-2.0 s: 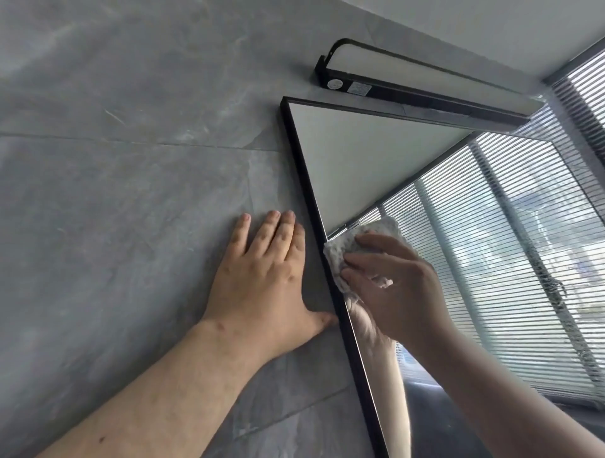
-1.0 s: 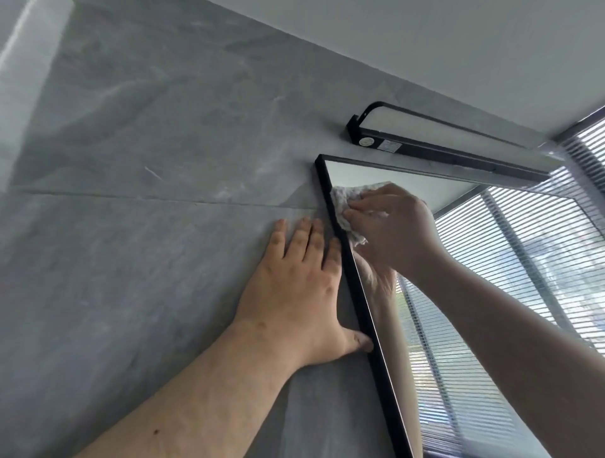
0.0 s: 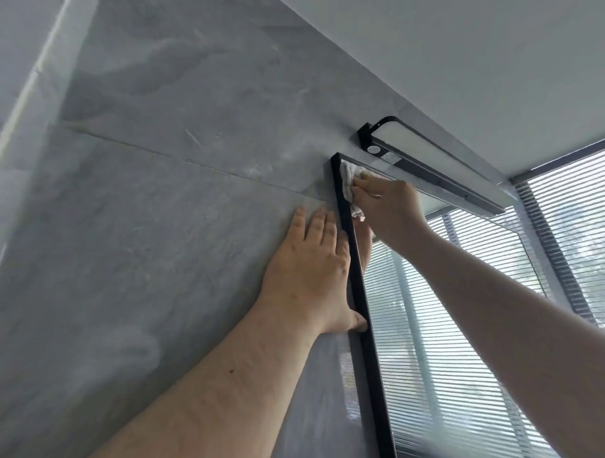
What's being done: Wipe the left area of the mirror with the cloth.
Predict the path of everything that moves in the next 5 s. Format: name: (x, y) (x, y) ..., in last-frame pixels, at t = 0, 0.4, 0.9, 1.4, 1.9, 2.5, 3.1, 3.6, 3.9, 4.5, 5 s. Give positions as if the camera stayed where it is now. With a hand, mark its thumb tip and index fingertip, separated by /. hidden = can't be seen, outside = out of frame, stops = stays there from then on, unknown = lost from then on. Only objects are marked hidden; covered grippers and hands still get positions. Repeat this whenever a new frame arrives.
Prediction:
small grey-white patterned cloth: (354, 186) (371, 248) (396, 359) (408, 415) outside outside outside outside outside outside outside
left hand: (372, 315)/(348, 216) (371, 313)/(345, 216) (378, 333)/(346, 246) outside/(347, 352) outside/(355, 353) outside/(353, 380) outside/(355, 379) outside/(356, 381) stops
right hand: (352, 190)/(353, 177) (364, 264)/(363, 247) (392, 393)/(384, 368) (404, 455)/(392, 424) outside outside outside outside outside outside outside

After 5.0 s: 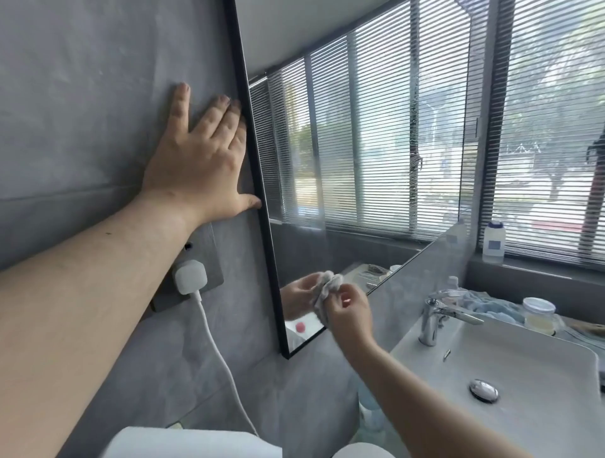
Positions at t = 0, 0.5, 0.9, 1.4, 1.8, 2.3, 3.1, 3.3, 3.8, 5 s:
small grey-white patterned cloth: (329, 293) (356, 270) (352, 270) (339, 254) (367, 240) (320, 246) (318, 220) (373, 215) (294, 219) (273, 157)
right hand: (329, 288)/(328, 296) (356, 263)/(351, 271) (349, 273)/(345, 270) (343, 259)/(342, 248) (369, 243)/(368, 233) (323, 255)/(327, 237) (326, 225)/(322, 206) (372, 223)/(372, 208) (294, 225)/(299, 210) (280, 148)/(280, 142)

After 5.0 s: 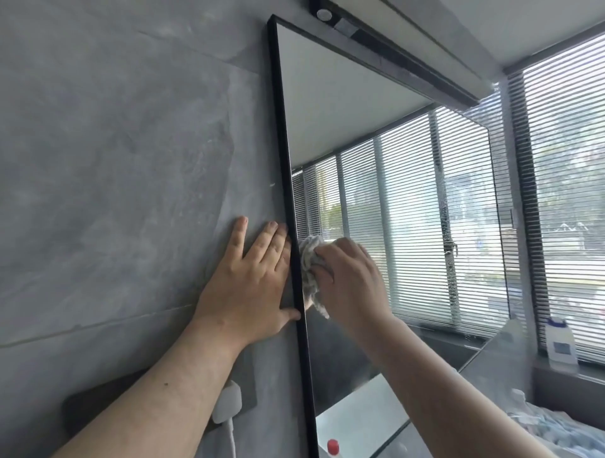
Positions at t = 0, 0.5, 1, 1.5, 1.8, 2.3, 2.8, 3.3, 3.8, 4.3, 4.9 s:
small grey-white patterned cloth: (313, 268) (328, 335) (334, 285) (410, 299) (347, 301) (382, 270) (359, 250) (315, 294) (301, 177) (314, 248) (312, 241)
left hand: (305, 307)/(282, 231) (299, 314)/(278, 239) (294, 317)/(274, 243) (295, 314)/(275, 240) (295, 315)/(274, 242) (293, 318)/(273, 245) (293, 316)/(272, 244) (302, 272)/(278, 176) (304, 269)/(277, 180) (292, 231)/(272, 133) (298, 230)/(270, 144)
right hand: (320, 261)/(319, 255) (330, 343)/(332, 335) (342, 288)/(341, 285) (417, 284)/(414, 292) (345, 274)/(353, 290) (387, 244)/(389, 260) (355, 239)/(361, 248) (313, 299)/(321, 295) (296, 171)/(312, 182) (315, 249)/(326, 253) (312, 241)/(323, 245)

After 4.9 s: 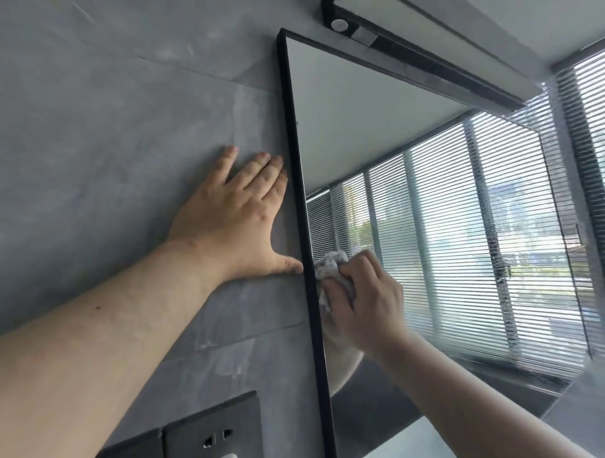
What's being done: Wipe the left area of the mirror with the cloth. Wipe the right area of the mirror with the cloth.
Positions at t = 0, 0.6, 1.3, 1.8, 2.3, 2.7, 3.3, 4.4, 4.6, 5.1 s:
small grey-white patterned cloth: (333, 274) (311, 130) (313, 137) (318, 176) (305, 85) (300, 70) (361, 190) hidden hidden hidden
left hand: (313, 263)/(281, 165) (314, 259)/(288, 157) (304, 195)/(289, 109) (304, 194)/(290, 109) (305, 192)/(288, 107) (304, 193)/(286, 107) (301, 164)/(286, 112) unknown
right hand: (332, 274)/(346, 279) (302, 119)/(321, 129) (306, 129)/(325, 138) (311, 160)/(329, 174) (292, 54)/(307, 73) (293, 31)/(305, 52) (354, 150)/(351, 166) unknown

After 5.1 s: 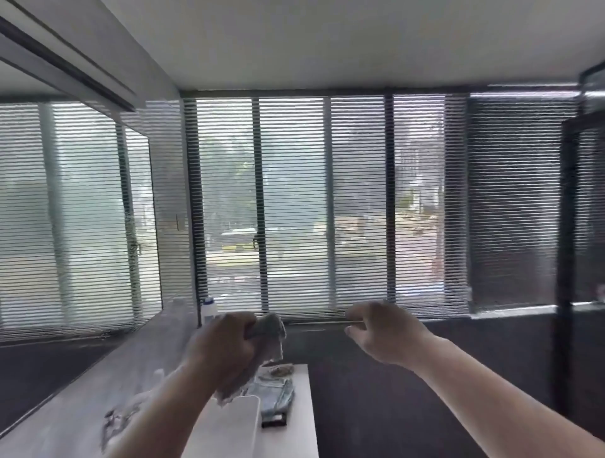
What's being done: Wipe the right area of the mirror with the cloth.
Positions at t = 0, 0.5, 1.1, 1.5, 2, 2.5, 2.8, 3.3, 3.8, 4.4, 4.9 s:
small grey-white patterned cloth: (258, 349) (341, 331) (391, 313) (380, 300) (343, 285) (341, 278) (343, 274) (339, 272) (324, 272) (299, 268) (274, 275)
left hand: (257, 340)/(256, 341) (348, 320)/(335, 322) (398, 300)/(379, 307) (380, 290)/(373, 293) (345, 278)/(341, 277) (345, 272)/(338, 273) (345, 269)/(340, 272) (339, 269)/(339, 268) (322, 267)/(323, 267) (302, 268)/(299, 270) (270, 272)/(268, 272)
right hand: (346, 326)/(353, 329) (422, 318)/(422, 316) (462, 301)/(460, 299) (442, 287)/(436, 282) (392, 278)/(389, 275) (371, 272)/(369, 270) (366, 268)/(363, 267) (350, 266)/(347, 265) (327, 265)/(324, 268) (300, 267)/(299, 266) (274, 270)/(268, 271)

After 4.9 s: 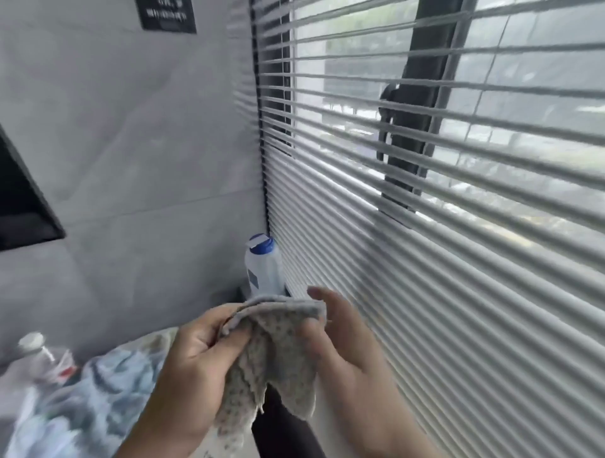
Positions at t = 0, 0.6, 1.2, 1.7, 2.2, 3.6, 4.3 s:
small grey-white patterned cloth: (271, 351) (153, 287) (114, 258) (67, 220) outside outside outside
left hand: (266, 323)/(274, 309) (136, 281)/(147, 262) (97, 257)/(106, 238) (70, 220)/(78, 212) outside outside outside
right hand: (294, 326)/(289, 299) (164, 247)/(153, 253) (153, 254)/(128, 252) (86, 218)/(94, 213) outside outside outside

